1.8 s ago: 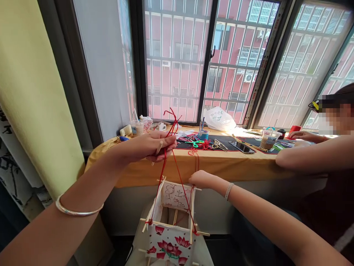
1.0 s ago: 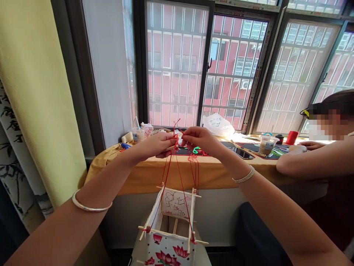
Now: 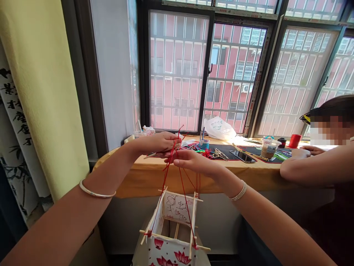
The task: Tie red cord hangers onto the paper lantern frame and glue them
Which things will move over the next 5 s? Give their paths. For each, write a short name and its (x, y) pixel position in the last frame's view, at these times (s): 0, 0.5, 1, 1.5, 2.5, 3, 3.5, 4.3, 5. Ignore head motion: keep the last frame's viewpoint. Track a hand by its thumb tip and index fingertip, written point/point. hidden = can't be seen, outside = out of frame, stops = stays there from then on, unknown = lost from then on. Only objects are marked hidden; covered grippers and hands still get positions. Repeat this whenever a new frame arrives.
paper lantern with lotus painting: (173, 233) (170, 233) (166, 235) (163, 237) (166, 239) (167, 239) (168, 242) (170, 248) (169, 245)
wooden handle stick: (175, 146) (154, 145) (158, 135) (159, 130) (180, 199) (178, 188) (170, 211) (173, 242) (123, 235)
bunch of red hanger cords: (175, 154) (175, 151) (174, 149) (171, 146) (172, 150) (174, 149) (174, 184) (180, 209) (169, 224)
left hand: (181, 149)/(173, 151) (182, 143)/(170, 143) (179, 126)/(169, 133) (174, 125)/(171, 130) (175, 156)/(181, 153) (173, 147)/(170, 148) (180, 170)/(176, 171) (191, 214)/(182, 216) (163, 237)/(159, 248)
right hand: (171, 161)/(164, 158) (167, 145)/(169, 159) (170, 142)/(171, 151) (168, 131)/(170, 136) (167, 140)/(170, 147) (171, 141)/(175, 146) (180, 174)/(176, 178) (182, 200)/(179, 205) (170, 220)/(168, 227)

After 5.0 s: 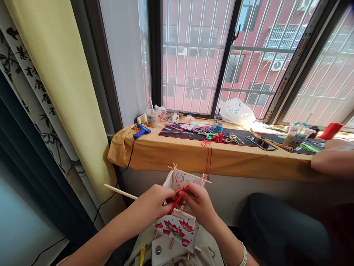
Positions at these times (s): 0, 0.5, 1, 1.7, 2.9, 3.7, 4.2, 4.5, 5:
wooden handle stick: (138, 199) (136, 201) (142, 206) (137, 235) (169, 236) (170, 238) (168, 236) stops
left hand: (174, 205)/(170, 213) (174, 205)/(183, 197) (174, 207)/(180, 204) (176, 200)/(178, 205) (180, 197)/(182, 196) (181, 199)/(183, 200) (180, 197)/(181, 200) (180, 196)/(181, 198) (180, 196)/(180, 202)
right hand: (180, 192)/(178, 198) (174, 191)/(179, 198) (171, 190)/(174, 201) (181, 200)/(178, 202) (181, 203)/(176, 197) (186, 199)/(181, 200) (185, 200)/(181, 204) (185, 202)/(179, 203) (182, 202)/(182, 208)

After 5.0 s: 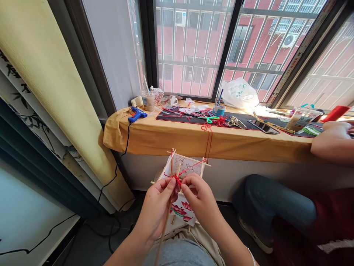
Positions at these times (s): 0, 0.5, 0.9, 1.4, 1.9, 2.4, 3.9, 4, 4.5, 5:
paper lantern with lotus painting: (180, 192) (181, 191) (180, 192) (179, 191) (182, 188) (183, 187) (185, 186) (185, 187) (184, 189) (183, 190)
wooden handle stick: (166, 217) (166, 216) (167, 217) (164, 218) (181, 183) (185, 183) (185, 189) (177, 184) (165, 175) (167, 176)
bunch of red hanger cords: (178, 180) (178, 182) (178, 184) (179, 190) (181, 188) (184, 188) (180, 198) (173, 194) (164, 172) (165, 171)
left hand: (179, 178)/(180, 184) (178, 179)/(176, 187) (177, 181)/(176, 188) (174, 180)/(175, 185) (181, 188)/(181, 191) (181, 183)/(182, 184) (181, 193)/(184, 194) (177, 182)/(178, 190) (170, 161)/(172, 171) (173, 161)/(172, 176)
right hand: (182, 184)/(181, 190) (183, 190)/(188, 202) (187, 191)/(191, 204) (185, 208)/(190, 223) (179, 195)/(179, 191) (189, 200)/(187, 178) (190, 201)/(188, 206) (194, 194)/(191, 197) (174, 177)/(170, 174) (177, 172)/(174, 163)

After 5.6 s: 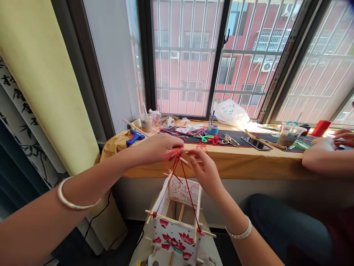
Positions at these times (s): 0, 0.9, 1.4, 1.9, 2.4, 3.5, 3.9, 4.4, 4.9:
paper lantern with lotus painting: (177, 220) (181, 217) (181, 214) (182, 212) (182, 209) (181, 206) (181, 210) stops
wooden handle stick: (155, 142) (168, 142) (167, 148) (166, 153) (172, 155) (172, 155) (174, 157) stops
bunch of red hanger cords: (177, 159) (182, 159) (185, 158) (185, 161) (181, 157) (181, 156) (183, 158) (182, 162) (182, 161)
left hand: (184, 152)/(175, 159) (185, 157)/(181, 163) (188, 157)/(173, 159) (182, 163)/(172, 170) (178, 159)/(178, 156) (180, 153)/(180, 152) (182, 157)/(180, 155) (178, 159)/(181, 159) (180, 161)/(180, 158)
right hand: (189, 158)/(185, 156) (187, 151)/(185, 144) (194, 145)/(190, 150) (198, 144)/(195, 149) (190, 141)/(187, 145) (197, 143)/(194, 147) (196, 144)/(192, 150) (189, 158)/(183, 152) (187, 162)/(177, 155)

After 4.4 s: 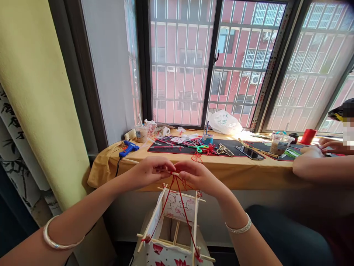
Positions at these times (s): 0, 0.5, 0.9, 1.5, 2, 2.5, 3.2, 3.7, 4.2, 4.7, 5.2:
paper lantern with lotus painting: (174, 232) (174, 233) (175, 224) (176, 223) (178, 223) (179, 226) (177, 227) (177, 225) (176, 229) stops
wooden handle stick: (168, 172) (168, 172) (159, 166) (173, 172) (176, 160) (178, 171) (191, 167) (182, 168) (183, 170) (176, 198) (194, 182)
bunch of red hanger cords: (176, 177) (176, 176) (178, 174) (178, 175) (180, 163) (180, 171) (181, 173) (184, 170) (182, 172) (181, 177) (190, 179)
left hand: (171, 174)/(174, 173) (174, 176)/(174, 172) (177, 172)/(176, 170) (180, 178)/(176, 173) (180, 164)/(178, 160) (177, 174)/(178, 163) (181, 168)/(183, 166) (182, 170)/(187, 169) (181, 170)/(187, 173) (181, 185)/(187, 182) (191, 181)/(193, 182)
right hand: (183, 172)/(176, 167) (180, 177)/(170, 169) (180, 167)/(178, 176) (183, 167)/(178, 169) (182, 157)/(177, 161) (182, 164)/(178, 168) (183, 164)/(181, 170) (192, 166)/(187, 169) (191, 166)/(189, 171) (193, 166)/(189, 172) (200, 175)/(195, 177)

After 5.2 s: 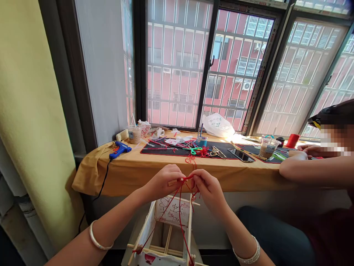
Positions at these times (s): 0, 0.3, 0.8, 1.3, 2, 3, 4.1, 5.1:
wooden handle stick: (187, 185) (190, 190) (181, 191) (171, 192) (171, 197) (170, 197) (177, 183) (186, 150)
bunch of red hanger cords: (184, 182) (182, 181) (176, 178) (173, 179) (173, 185) (173, 180) (176, 181) (179, 173)
left hand: (184, 184)/(186, 185) (184, 186)/(185, 187) (177, 178)/(179, 182) (172, 178)/(173, 183) (171, 179)/(174, 184) (175, 174)/(175, 175) (169, 184)/(173, 186) (188, 165)/(183, 171)
right hand: (194, 177)/(188, 180) (191, 178)/(187, 181) (184, 176)/(180, 180) (178, 177)/(174, 181) (177, 184)/(173, 189) (174, 184)/(169, 186) (181, 177)/(176, 177) (193, 178)/(185, 176)

